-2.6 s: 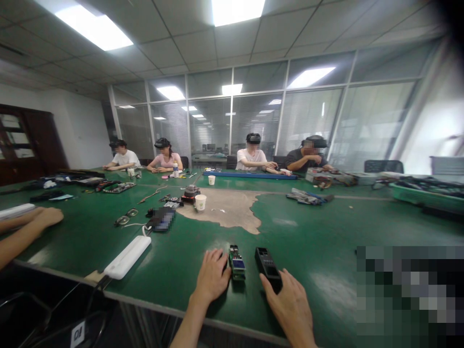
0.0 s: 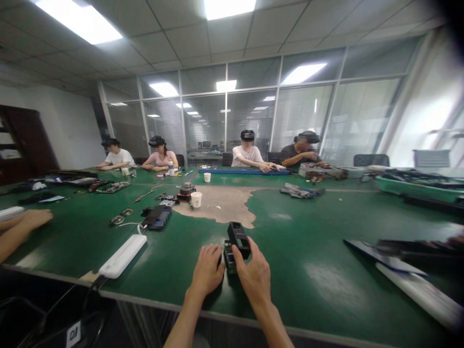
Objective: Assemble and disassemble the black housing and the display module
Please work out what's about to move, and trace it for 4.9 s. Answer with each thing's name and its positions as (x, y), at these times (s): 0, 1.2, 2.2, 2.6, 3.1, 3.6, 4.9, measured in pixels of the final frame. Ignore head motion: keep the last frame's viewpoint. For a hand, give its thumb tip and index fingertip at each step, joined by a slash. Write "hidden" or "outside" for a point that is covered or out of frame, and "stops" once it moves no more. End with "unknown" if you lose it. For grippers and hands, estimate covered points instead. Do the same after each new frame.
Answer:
black housing: (239, 240) (255, 258) (232, 247) (231, 252) (231, 256) (243, 242) (256, 258)
right hand: (237, 247)/(247, 237) (252, 265)/(266, 255) (230, 251)/(238, 246) (228, 260)/(240, 250) (227, 264)/(239, 255) (241, 250)/(251, 240) (255, 263)/(261, 258)

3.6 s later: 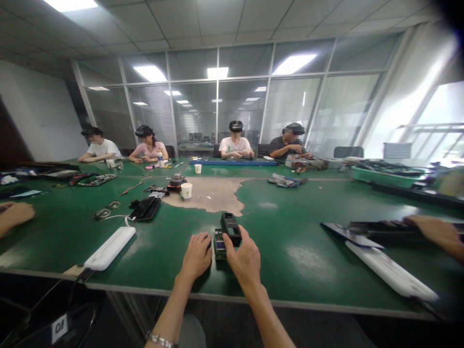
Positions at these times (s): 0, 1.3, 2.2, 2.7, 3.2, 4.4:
black housing: (231, 228) (243, 243) (220, 240) (220, 243) (230, 229) (243, 244)
right hand: (229, 235)/(239, 226) (242, 247)/(248, 242) (217, 244)/(226, 240) (217, 252)/(230, 241) (229, 237)/(236, 229) (242, 251)/(257, 241)

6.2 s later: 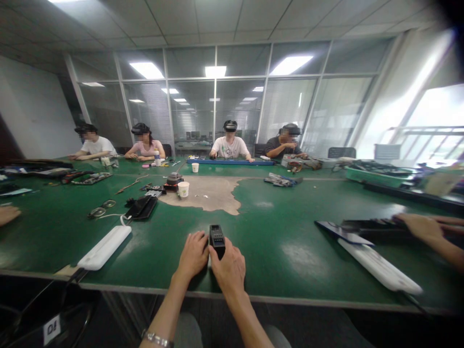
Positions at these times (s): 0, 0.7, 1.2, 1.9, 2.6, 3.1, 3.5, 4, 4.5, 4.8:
black housing: (217, 241) (240, 240) (239, 243) (237, 238) (218, 234) (217, 244) (218, 242) (228, 232) (239, 241) (239, 242)
right hand: (215, 248)/(223, 239) (240, 246)/(247, 239) (237, 249)/(249, 240) (236, 243)/(244, 237) (217, 240)/(226, 234) (216, 254)/(225, 241) (216, 251)/(228, 240) (227, 239)/(235, 230) (239, 246)/(247, 240) (237, 250)/(248, 241)

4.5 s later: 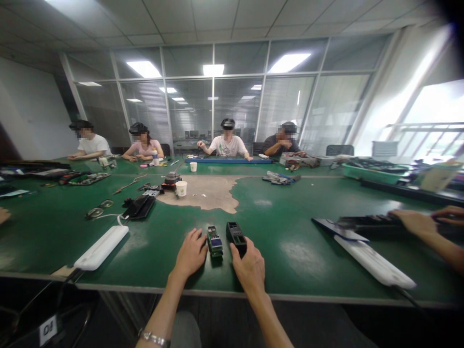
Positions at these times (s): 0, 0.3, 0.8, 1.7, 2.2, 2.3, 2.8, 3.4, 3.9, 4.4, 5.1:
black housing: (236, 239) (235, 240) (236, 240) (217, 233) (215, 238) (214, 240) (215, 241) (233, 234) (234, 240) stops
left hand: (208, 244)/(208, 236) (208, 244)/(209, 236) (207, 244)/(207, 234) (206, 246)/(208, 237) (207, 245)/(209, 236) (207, 245)/(209, 235) (205, 246)/(208, 233) (204, 244)/(207, 231) (220, 268)/(210, 232) (219, 260)/(212, 234) (218, 261)/(214, 237)
right hand: (235, 244)/(243, 238) (234, 248)/(245, 239) (232, 246)/(250, 236) (216, 237)/(224, 231) (213, 245)/(221, 236) (214, 247)/(221, 239) (214, 250)/(220, 240) (233, 239)/(239, 232) (233, 247)/(240, 239) stops

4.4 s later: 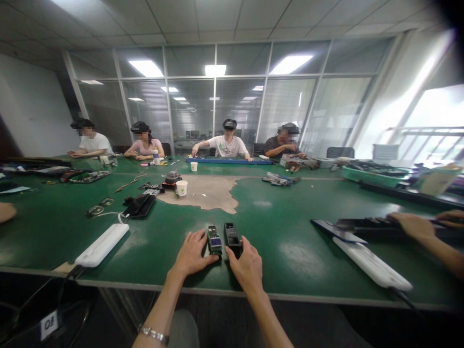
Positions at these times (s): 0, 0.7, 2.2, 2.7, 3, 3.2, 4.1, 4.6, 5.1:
black housing: (232, 239) (232, 240) (213, 239) (213, 240) (214, 239) (212, 237) (233, 237) stops
left hand: (218, 259)/(212, 233) (217, 260)/(213, 237) (206, 254)/(207, 229) (205, 255)/(210, 235) (207, 255)/(210, 235) (208, 255)/(210, 234) (218, 257)/(212, 236) stops
right hand: (230, 247)/(242, 237) (232, 247)/(240, 238) (210, 246)/(222, 235) (209, 247)/(221, 238) (210, 246)/(217, 241) (210, 244)/(217, 238) (232, 243)/(240, 238) (229, 244)/(243, 235) (232, 246)/(239, 238)

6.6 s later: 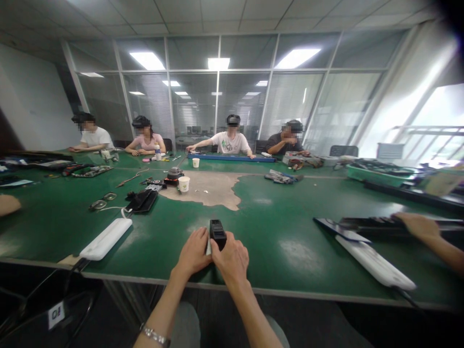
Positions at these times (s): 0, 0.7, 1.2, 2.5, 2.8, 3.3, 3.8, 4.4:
black housing: (218, 234) (218, 236) (235, 226) (236, 236) (236, 235) (224, 223) (219, 229) (217, 232)
right hand: (216, 241)/(224, 236) (216, 242)/(224, 239) (236, 231)/(242, 227) (238, 243)/(245, 235) (237, 243)/(244, 236) (224, 228)/(232, 223) (218, 231)/(225, 228) (215, 233)/(224, 231)

